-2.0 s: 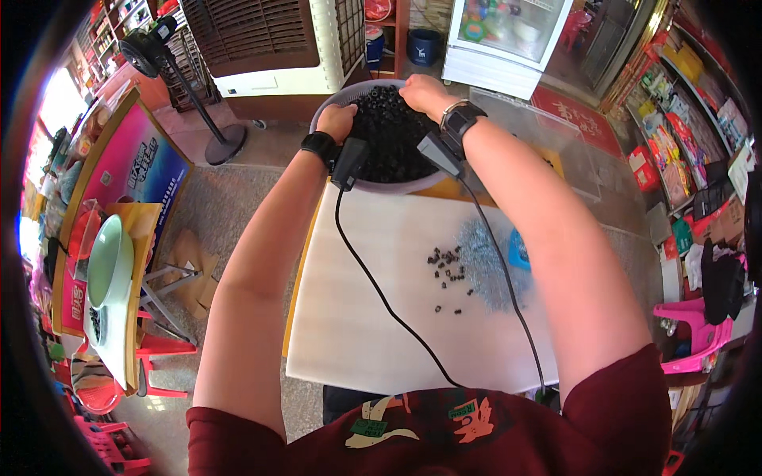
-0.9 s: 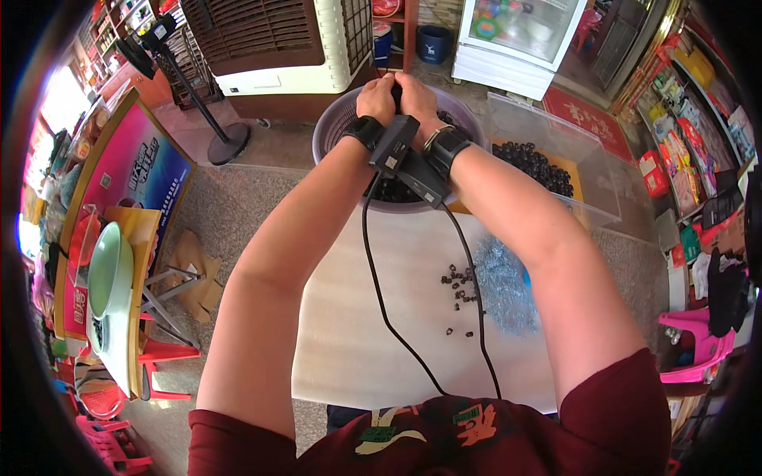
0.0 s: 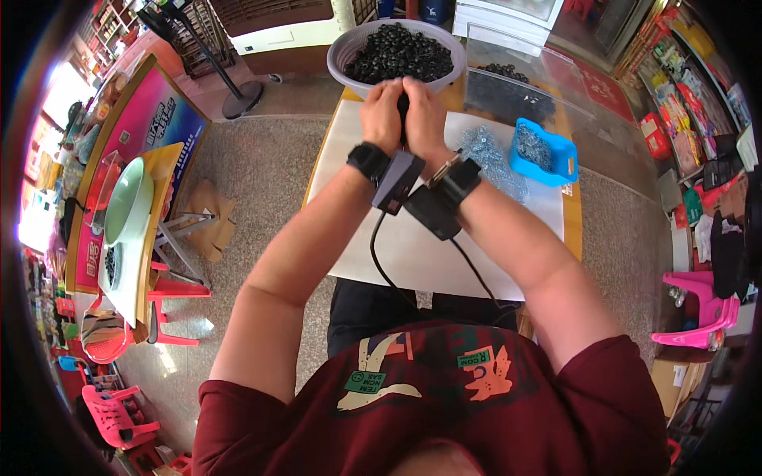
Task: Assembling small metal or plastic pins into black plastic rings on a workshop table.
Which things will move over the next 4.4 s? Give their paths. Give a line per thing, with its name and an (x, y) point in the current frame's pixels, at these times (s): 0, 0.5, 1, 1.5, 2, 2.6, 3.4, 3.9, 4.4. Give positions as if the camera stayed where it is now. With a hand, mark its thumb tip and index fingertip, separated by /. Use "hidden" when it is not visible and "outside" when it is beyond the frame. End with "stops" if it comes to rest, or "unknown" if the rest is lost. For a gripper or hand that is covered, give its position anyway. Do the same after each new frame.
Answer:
handful of black plastic rings: (402, 105) (406, 135) (405, 119) (403, 147) stops
left hand: (396, 82)/(401, 84) (400, 120)/(405, 119) (400, 128)/(404, 121) (386, 135)/(389, 125) (365, 138)/(367, 132) (358, 186)/(372, 186) (394, 206)/(408, 204) stops
right hand: (410, 80)/(399, 85) (412, 119)/(404, 119) (411, 127)/(409, 120) (414, 126)/(414, 114) (423, 131)/(416, 127) (471, 211)/(463, 210) (492, 203)/(487, 200) (480, 210)/(478, 203) (484, 220)/(481, 218)

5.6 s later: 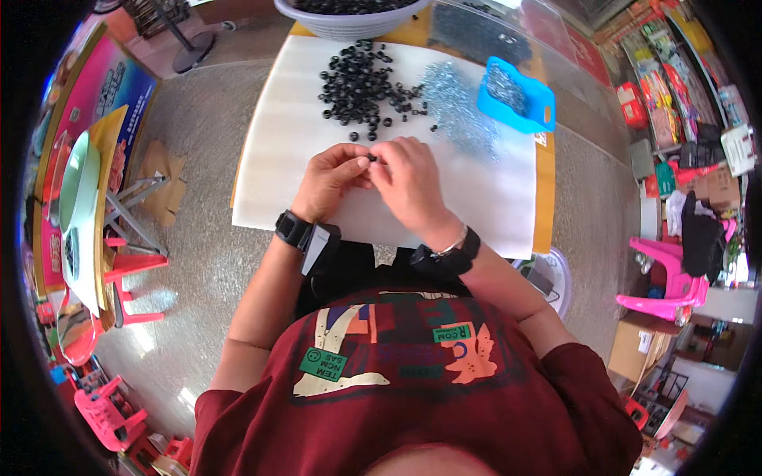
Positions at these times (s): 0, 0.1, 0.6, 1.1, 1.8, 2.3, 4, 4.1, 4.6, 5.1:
black plastic ring: (373, 158) (371, 162) (358, 155) (357, 154) (388, 162) (385, 167) (392, 172) (395, 172) (396, 170) (386, 150)
small metal pin: hidden hidden hidden (467, 172) (422, 163) (388, 169) hidden hidden hidden hidden
small black plastic cap: (421, 146) (421, 146) (421, 146) (421, 146) (421, 146) hidden (398, 174) (401, 173) (398, 171) hidden
left hand: (362, 158)/(370, 152) (362, 159)/(370, 154) (351, 156)/(360, 149) (348, 155)/(360, 147) (375, 163)/(389, 153) (377, 168)/(390, 159) (384, 169)/(394, 165) (387, 170)/(396, 166) (391, 169)/(402, 167) (377, 144)/(393, 146)
right hand: (379, 164)/(380, 155) (378, 171)/(377, 158) (472, 161)/(470, 157) (468, 172)/(469, 169) (429, 165)/(427, 160) (400, 168)/(396, 164) (409, 175)/(406, 167) (408, 175)/(407, 168) (406, 175)/(407, 168) (401, 153)/(402, 138)

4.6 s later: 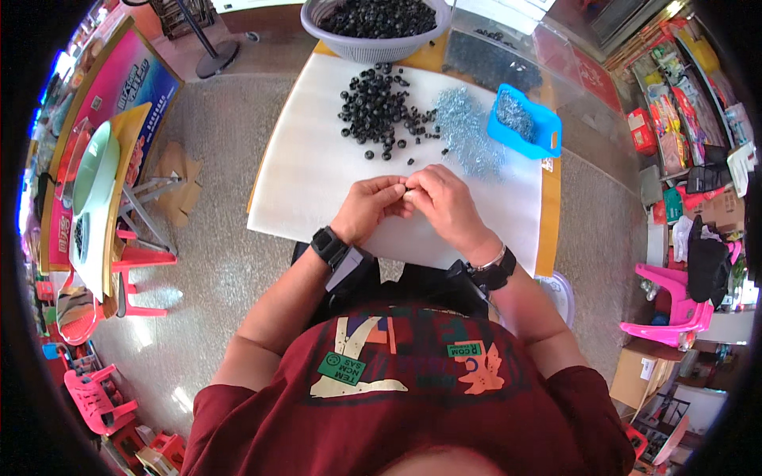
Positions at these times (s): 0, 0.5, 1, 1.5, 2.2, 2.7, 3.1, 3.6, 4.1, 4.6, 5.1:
black plastic ring: (406, 188) (398, 168) hidden hidden hidden hidden hidden hidden hidden hidden hidden
black plastic ring: hidden hidden hidden hidden (413, 128) (391, 157) (387, 156) (391, 162) (386, 159) (389, 161) (383, 154)
left hand: (401, 187)/(412, 185) (389, 162)/(405, 165) (397, 154)/(410, 151) (373, 154)/(385, 152) (376, 155)/(392, 151) (381, 159)/(392, 153) (377, 157)/(389, 151) (384, 162)/(392, 157) (381, 159)/(389, 156) (383, 161)/(393, 157) (373, 154)/(388, 151)
right hand: (415, 193)/(417, 187) (411, 172)/(413, 158) (410, 163)/(408, 155) (505, 35)/(512, 30) (417, 132)/(419, 128) (397, 164)/(393, 152) (396, 162)/(394, 153) (403, 166)/(408, 163) (447, 166)/(446, 165) (453, 159)/(454, 157) (394, 150)/(390, 149)

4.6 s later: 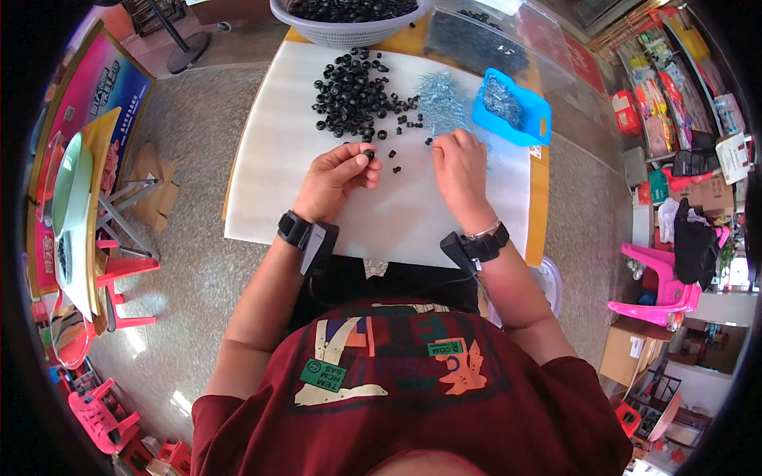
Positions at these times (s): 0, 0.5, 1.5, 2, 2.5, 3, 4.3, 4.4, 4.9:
small black plastic cap: (396, 169) (395, 169) (394, 169) (381, 150) (368, 151) (371, 155) hidden hidden hidden
right hand: (437, 149)/(438, 148) (375, 145)/(370, 143) (403, 172)/(399, 163) (390, 156)/(389, 149) (377, 154)/(377, 148) (384, 157)/(380, 148) (488, 24)/(501, 14) (480, 38)/(497, 24) (389, 135)/(390, 130)

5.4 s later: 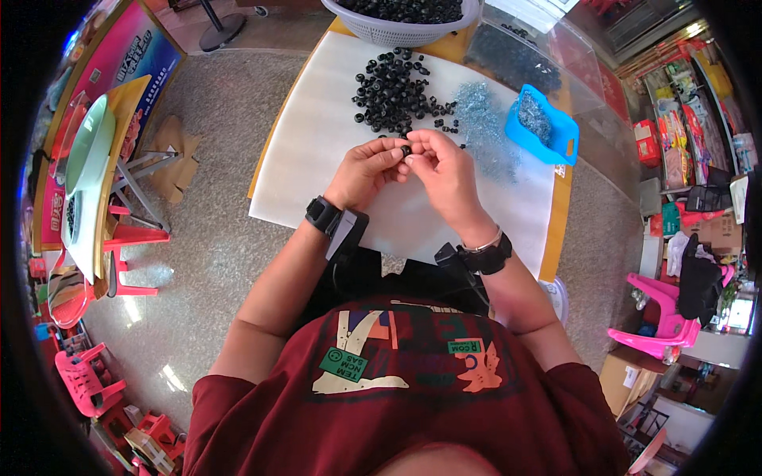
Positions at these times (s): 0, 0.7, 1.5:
small metal pin: hidden (478, 156) (422, 153)
right hand: (414, 157)/(411, 145) (481, 156)/(480, 153) (432, 156)/(430, 151)

